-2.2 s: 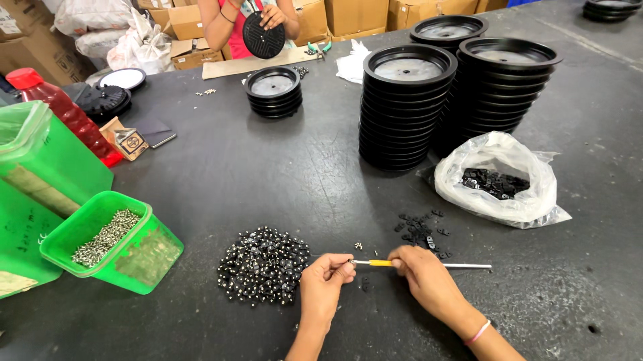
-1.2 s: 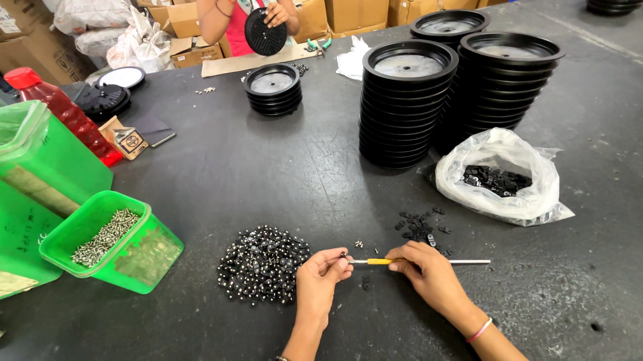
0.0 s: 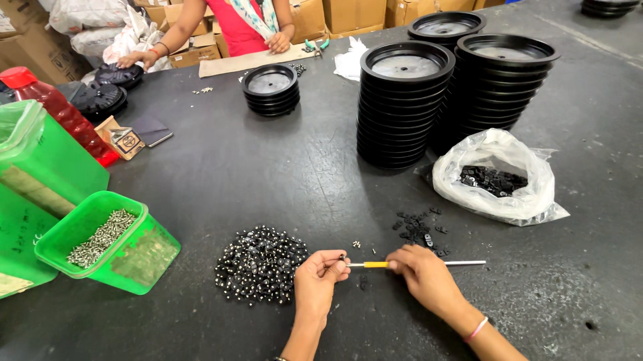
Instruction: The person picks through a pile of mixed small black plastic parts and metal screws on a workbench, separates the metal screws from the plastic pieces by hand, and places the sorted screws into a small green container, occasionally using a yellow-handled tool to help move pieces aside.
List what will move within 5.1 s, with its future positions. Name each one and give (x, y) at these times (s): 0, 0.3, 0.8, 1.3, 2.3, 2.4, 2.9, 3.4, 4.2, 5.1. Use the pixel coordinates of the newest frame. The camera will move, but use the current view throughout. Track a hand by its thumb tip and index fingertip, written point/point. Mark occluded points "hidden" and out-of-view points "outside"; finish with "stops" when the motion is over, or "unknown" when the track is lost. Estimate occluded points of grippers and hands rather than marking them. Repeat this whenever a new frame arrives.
yellow-handled screwdriver: (416, 264) (414, 265) (415, 265) (414, 264) (414, 264) (414, 264) (506, 246) (492, 245) stops
left hand: (342, 262)/(344, 254) (339, 263)/(342, 254) (340, 262)/(342, 253) (340, 262)/(343, 254) (340, 262)/(342, 254) (341, 262)/(344, 253) (271, 250)/(268, 240) (267, 255)/(265, 245) (306, 251)/(308, 243) (329, 259)/(330, 252)
right hand: (393, 265)/(391, 261) (390, 271)/(393, 266) (395, 267)/(390, 262) (396, 267)/(391, 263) (387, 272)/(388, 264) (388, 270)/(388, 263) (478, 228)/(468, 211) (392, 228)/(395, 205) (344, 248)/(343, 237) (364, 243)/(364, 236)

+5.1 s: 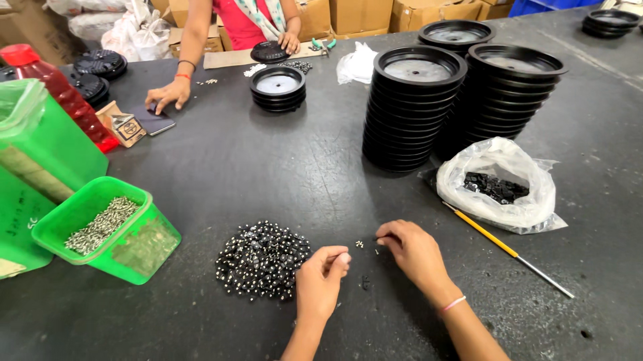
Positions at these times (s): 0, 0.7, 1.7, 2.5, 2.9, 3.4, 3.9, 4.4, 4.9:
small black plastic clip: hidden hidden (344, 250) (351, 250) (331, 245) (339, 249) (343, 248) (345, 249) (350, 250)
left hand: (345, 256)/(346, 249) (348, 260)/(347, 253) (343, 256)/(341, 250) (351, 256)/(349, 249) (327, 248)/(327, 244) (341, 257)/(341, 244) (342, 254)/(340, 252) (345, 256)/(343, 252) (348, 258)/(348, 253)
right hand: (381, 241)/(382, 234) (363, 252)/(365, 244) (353, 253)/(352, 247) (359, 248)/(354, 243) (366, 246)/(363, 237) (361, 249)/(359, 242) (355, 252)/(351, 245) stops

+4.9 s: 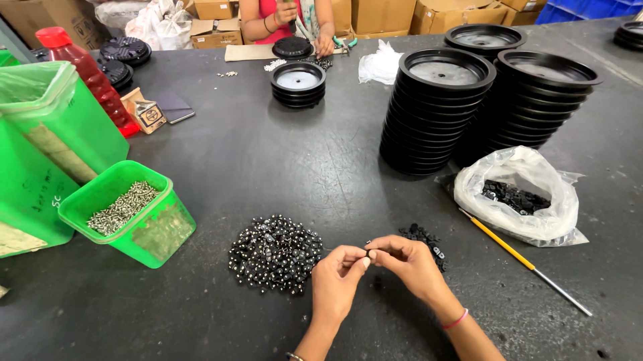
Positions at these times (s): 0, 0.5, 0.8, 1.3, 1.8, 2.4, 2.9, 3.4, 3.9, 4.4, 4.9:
left hand: (365, 260)/(365, 255) (300, 245)/(299, 233) (334, 260)/(332, 249) (359, 260)/(353, 245) (349, 257)/(353, 250) stops
right hand: (375, 256)/(369, 248) (424, 224)/(423, 215) (405, 240)/(406, 230) (385, 252)/(384, 246) (377, 253)/(371, 246) (370, 254)/(368, 248) stops

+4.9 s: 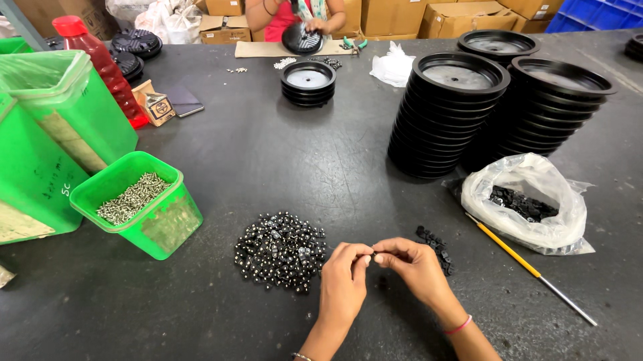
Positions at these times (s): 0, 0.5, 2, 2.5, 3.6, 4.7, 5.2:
small black plastic clip: (373, 255) (370, 247) (370, 251) (358, 247) hidden hidden hidden
left hand: (364, 257)/(367, 251) (367, 251)/(366, 244) (367, 256)/(366, 253) (353, 251)/(352, 245) (353, 255)/(350, 249) (450, 271)/(456, 266) (428, 262)/(432, 255)
right hand: (379, 258)/(376, 250) (390, 246)/(385, 234) (378, 254)/(378, 246) (400, 241)/(395, 231) (437, 244)/(437, 234) (483, 261)/(480, 254) (471, 266)/(458, 257)

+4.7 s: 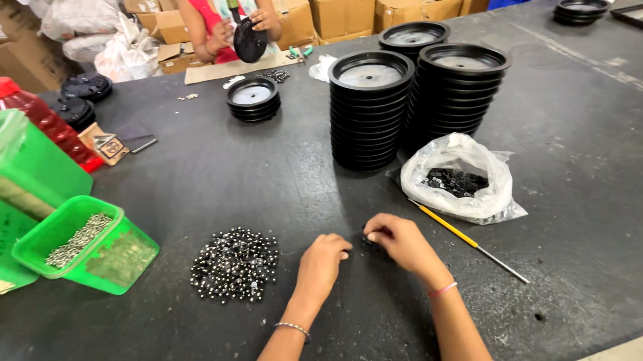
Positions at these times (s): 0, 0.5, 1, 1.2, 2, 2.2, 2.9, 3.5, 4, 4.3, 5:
left hand: (342, 252)/(347, 247) (329, 247)/(335, 241) (317, 252)/(328, 247) (308, 271)/(315, 268) (230, 223)/(231, 221) (226, 217)/(223, 215) (200, 132)/(190, 127) (205, 166)/(186, 148) (32, 194)/(31, 187) (80, 210)/(75, 202) (62, 207)/(70, 213)
right hand: (371, 239)/(369, 233) (356, 244)/(348, 239) (346, 238)/(342, 232) (340, 241)/(336, 234) (313, 240)/(308, 233) (311, 240)/(307, 232) (306, 220)/(305, 220) (307, 226)/(304, 223) (307, 235)/(305, 231) (295, 240)/(292, 235) (295, 244)/(292, 237)

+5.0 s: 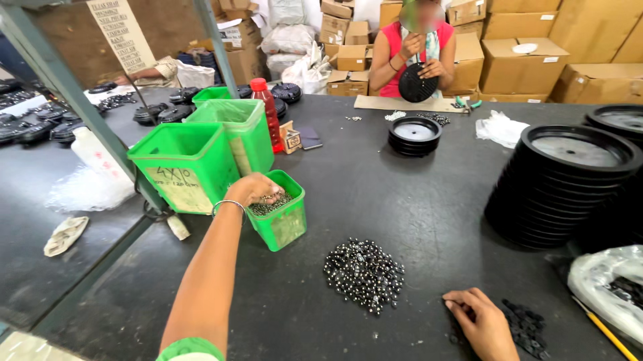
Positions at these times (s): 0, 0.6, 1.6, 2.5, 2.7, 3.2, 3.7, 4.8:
handful of small metal screws: (269, 196) (349, 214) (484, 330) (441, 290) (434, 286) (434, 295) stops
left hand: (279, 191)/(280, 197) (351, 212)/(360, 211) (477, 308)/(489, 303) (429, 288)/(433, 263) (424, 284)/(427, 257) (418, 273)/(421, 262) (435, 287)/(432, 281) (427, 282)/(428, 277)
right hand: (449, 305)/(447, 297) (462, 308)/(459, 302) (526, 310)/(526, 302) (482, 289)/(481, 283) (474, 292)/(475, 285) (466, 308)/(471, 305) (457, 296)/(456, 285) (440, 289)/(442, 283)

